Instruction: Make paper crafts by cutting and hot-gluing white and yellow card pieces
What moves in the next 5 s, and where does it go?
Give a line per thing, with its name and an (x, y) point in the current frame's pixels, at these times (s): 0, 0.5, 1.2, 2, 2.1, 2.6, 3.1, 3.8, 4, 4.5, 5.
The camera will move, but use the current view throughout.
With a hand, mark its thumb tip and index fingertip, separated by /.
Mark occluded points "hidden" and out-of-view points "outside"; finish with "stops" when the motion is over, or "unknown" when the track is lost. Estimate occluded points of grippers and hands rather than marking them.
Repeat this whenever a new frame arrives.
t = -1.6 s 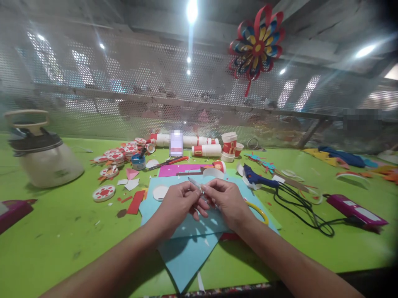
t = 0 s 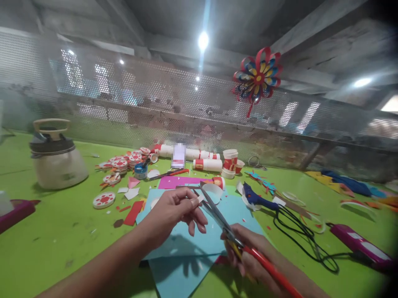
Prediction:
scissors with red and yellow handles: (233, 238) (227, 236) (228, 240) (227, 242) (227, 242) (229, 242) (231, 237) (226, 248) stops
small white card piece: (201, 199) (197, 198) (198, 201) (199, 202) (199, 202) (199, 204) (197, 196) (213, 215) (206, 227) (210, 247) (202, 251)
left hand: (202, 198)/(199, 208) (200, 198)/(199, 209) (201, 200)/(200, 210) (200, 203)/(202, 210) (200, 203)/(202, 210) (201, 205)/(202, 214) (200, 197)/(200, 203) (222, 221)/(218, 219) (216, 235)/(209, 234) (218, 257)/(214, 254) (211, 260)/(199, 260)
right hand: (242, 255)/(225, 248) (234, 252)/(218, 245) (229, 257)/(216, 247) (227, 264)/(215, 247) (226, 263)/(215, 250) (220, 253)/(220, 250) (236, 250)/(230, 234) (216, 216)/(214, 222) (207, 222)/(210, 232) (215, 237)/(217, 246) (202, 255)/(201, 249)

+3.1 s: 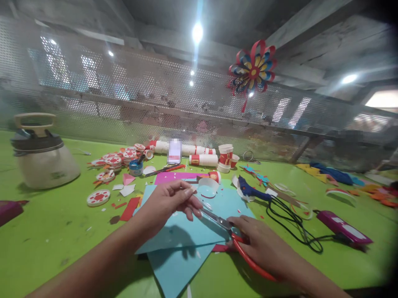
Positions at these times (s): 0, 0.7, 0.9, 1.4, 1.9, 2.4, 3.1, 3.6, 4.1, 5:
scissors with red and yellow handles: (228, 227) (223, 237) stops
small white card piece: (194, 189) (210, 207) (203, 218) (207, 236) (199, 241) hidden hidden hidden hidden hidden
white disc with red flower pattern: (98, 198) (98, 198) (98, 198) (98, 198) (98, 198) (99, 198) (100, 197) (134, 189) (90, 202) (101, 202)
left hand: (197, 190)/(196, 196) (218, 211)/(214, 210) (213, 224)/(206, 224) (215, 245)/(211, 242) (208, 249)/(197, 250) (138, 199)/(140, 199) (105, 202)/(108, 185) (138, 195)/(141, 177) (98, 205)/(98, 190) (147, 189)/(149, 179)
right hand: (232, 238)/(226, 225) (213, 207)/(211, 213) (205, 213)/(207, 223) (212, 227)/(214, 236) (200, 244)/(198, 239) (195, 209)/(191, 203) (198, 206)/(194, 200) (202, 206)/(197, 199) (199, 209)/(193, 201) (212, 192)/(210, 183)

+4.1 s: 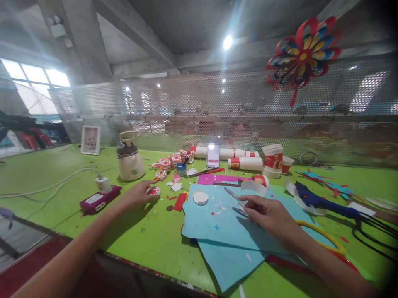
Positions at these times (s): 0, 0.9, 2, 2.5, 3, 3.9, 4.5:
white disc with red strip: (200, 198) (200, 198) (243, 214) (240, 214) (242, 209) (246, 202) (244, 200)
left hand: (159, 194)/(158, 184) (193, 184)/(193, 177) (255, 224)/(249, 212) (250, 223)/(252, 217) (245, 218)/(251, 207) (245, 205)/(249, 192) (245, 206)/(243, 193)
right hand: (245, 209)/(237, 201) (259, 193)/(255, 184) (255, 198)/(248, 189) (247, 206)/(238, 203) (256, 197)/(250, 192) (251, 189)/(248, 198) (255, 183)/(249, 197)

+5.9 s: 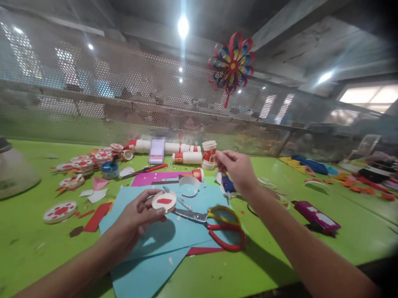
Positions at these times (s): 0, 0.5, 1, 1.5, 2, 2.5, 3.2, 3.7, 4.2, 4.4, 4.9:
white disc with red strip: (164, 201) (164, 212) (160, 222) (163, 258) (177, 235) (168, 214) (167, 229) (168, 221) (167, 217) stops
left hand: (167, 208)/(164, 193) (168, 225)/(166, 202) (163, 238)/(161, 212) outside/(172, 251) (181, 261)/(189, 226) (169, 230)/(177, 211) (167, 244)/(177, 224) (170, 231)/(175, 213) (169, 227)/(171, 205) (168, 227)/(171, 205) (166, 228)/(172, 208)
right hand: (215, 156)/(214, 162) (190, 204)/(191, 211) (168, 213)/(172, 224) (174, 247)/(175, 243) (201, 209)/(198, 217) (199, 173)/(199, 174) (206, 177)/(204, 182) (185, 198)/(184, 201) (171, 208)/(171, 210) stops

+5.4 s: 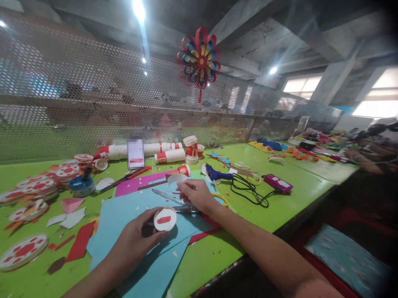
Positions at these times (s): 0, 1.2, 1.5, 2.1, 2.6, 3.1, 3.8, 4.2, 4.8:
curved red and white paper cup strip: (177, 179) (177, 179) (177, 179) (185, 183) (182, 180) (185, 176) stops
left hand: (167, 229)/(168, 211) (168, 237)/(170, 214) (169, 239)/(170, 215) (169, 238)/(170, 215) (169, 239)/(171, 215) (169, 238)/(171, 214) (166, 237)/(170, 215) (165, 235)/(169, 212) (166, 233)/(167, 211)
right hand: (178, 184)/(177, 195) (204, 152)/(209, 155) (184, 164)/(189, 165) (182, 187)/(182, 183) (178, 186)/(179, 182) (191, 173)/(189, 175) (197, 168)/(197, 171) (192, 171)/(193, 179) (189, 177)/(191, 185)

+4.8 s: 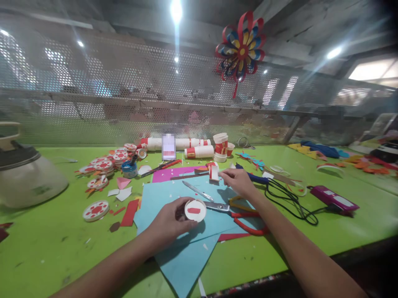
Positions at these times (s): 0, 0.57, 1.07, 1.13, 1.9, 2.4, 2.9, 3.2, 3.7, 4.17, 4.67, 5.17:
white disc with red strip: (195, 210) (196, 210) (196, 211) (195, 211) (197, 214) (197, 215) (195, 209) (184, 196) (184, 196) (187, 206) stops
blue hot glue gun: (254, 178) (254, 178) (254, 178) (254, 178) (254, 178) (248, 175) (252, 154) (202, 189) (209, 188) (201, 196) (200, 198) hidden
left hand: (198, 223)/(199, 203) (198, 224)/(199, 203) (198, 224)/(199, 204) (198, 224)/(199, 205) (200, 225)/(200, 206) (199, 226)/(199, 206) (197, 221)/(197, 202) (187, 205)/(187, 191) (186, 205)/(190, 192) (188, 214)/(189, 204) stops
right hand: (221, 174)/(221, 183) (221, 173)/(222, 181) (221, 173)/(224, 182) (221, 173)/(224, 182) (250, 160)/(250, 164) (247, 176)/(247, 172) (254, 154)/(250, 156) (228, 193)/(227, 196) (225, 201)/(222, 204) (216, 209)/(211, 204) (215, 209)/(210, 207) unknown

